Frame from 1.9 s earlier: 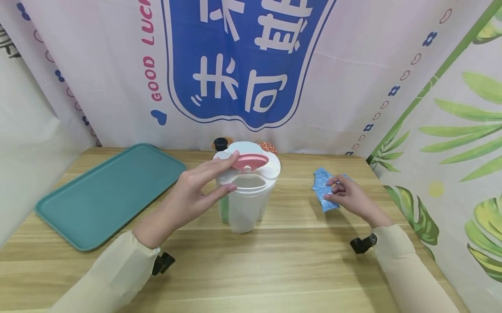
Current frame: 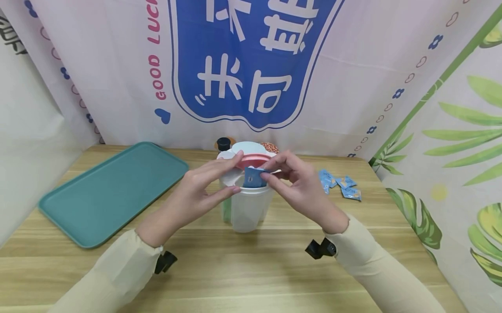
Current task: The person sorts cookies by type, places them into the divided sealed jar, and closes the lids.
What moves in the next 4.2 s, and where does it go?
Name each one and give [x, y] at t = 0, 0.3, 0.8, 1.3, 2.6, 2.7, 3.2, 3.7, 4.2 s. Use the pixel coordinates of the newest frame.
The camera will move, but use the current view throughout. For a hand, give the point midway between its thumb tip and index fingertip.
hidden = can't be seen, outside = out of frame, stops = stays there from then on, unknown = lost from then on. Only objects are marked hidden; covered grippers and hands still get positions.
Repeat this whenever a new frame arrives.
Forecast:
blue cookie packet: [253, 178] [252, 185] [244, 217] stops
right hand: [258, 174] [255, 183] [253, 190] [253, 189] [345, 186] [345, 189] [343, 195] stops

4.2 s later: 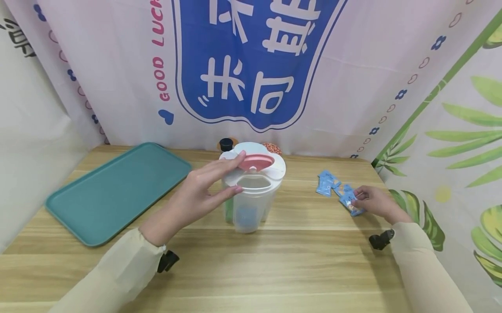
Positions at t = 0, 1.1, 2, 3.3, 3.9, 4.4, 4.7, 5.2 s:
blue cookie packet: [351, 203] [323, 165] [282, 167] [251, 191] [249, 217] stops
right hand: [345, 200] [321, 163] [285, 162] [254, 191] [254, 191] [276, 179] [316, 162] [339, 180]

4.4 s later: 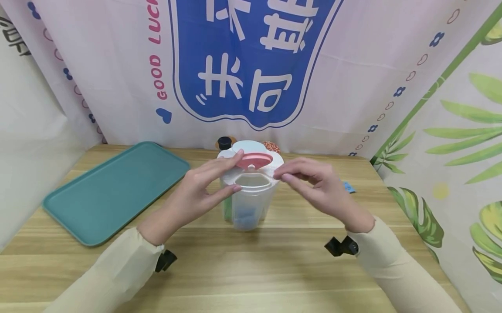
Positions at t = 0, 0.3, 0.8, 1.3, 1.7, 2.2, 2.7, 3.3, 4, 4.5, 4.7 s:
blue cookie packet: [348, 188] [348, 188] [348, 188] [340, 188] [344, 188] [349, 186] [348, 184] [332, 156] [286, 154] [263, 175] [258, 180]
right hand: [274, 177] [315, 160] [338, 178] [341, 186] [341, 187] [345, 184] [345, 179] [331, 152] [279, 154] [255, 175] [251, 181]

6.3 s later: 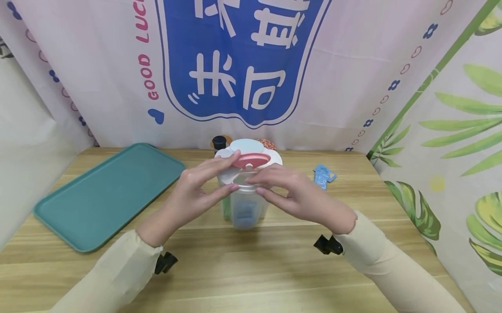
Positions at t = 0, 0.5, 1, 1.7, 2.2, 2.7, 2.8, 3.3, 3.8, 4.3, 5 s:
blue cookie packet: [321, 180] [321, 180] [321, 180] [318, 181] [320, 182] [320, 184] [319, 185] [320, 187] [321, 186] [321, 169] [306, 143]
right hand: [246, 190] [297, 168] [318, 168] [316, 177] [317, 179] [316, 181] [315, 182] [316, 184] [317, 180] [317, 165] [306, 138]

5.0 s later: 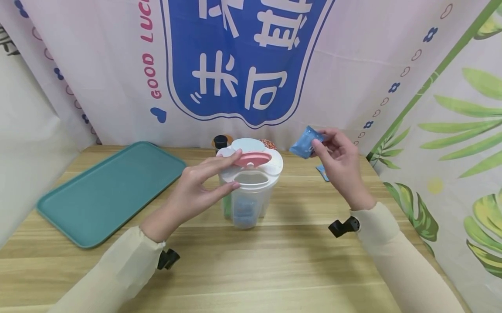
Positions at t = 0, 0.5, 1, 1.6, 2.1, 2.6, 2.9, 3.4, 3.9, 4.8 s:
blue cookie packet: [307, 143] [283, 149] [255, 172] [251, 180] [249, 186] [248, 194] [247, 203] stops
right hand: [307, 138] [286, 146] [255, 169] [250, 178] [248, 182] [249, 186] [249, 188] [256, 182] [310, 151] [325, 166]

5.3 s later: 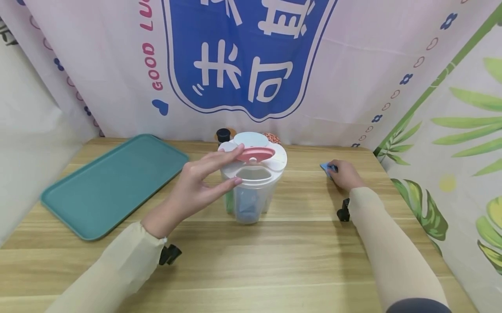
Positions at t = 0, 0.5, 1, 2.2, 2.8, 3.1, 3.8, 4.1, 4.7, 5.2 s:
blue cookie packet: [329, 169] [333, 175] [332, 171] [303, 154] [265, 166] [258, 174] [253, 183] [251, 200] stops
right hand: [321, 167] [326, 168] [326, 164] [303, 144] [267, 160] [260, 167] [253, 179] [252, 183] [258, 173] [261, 153]

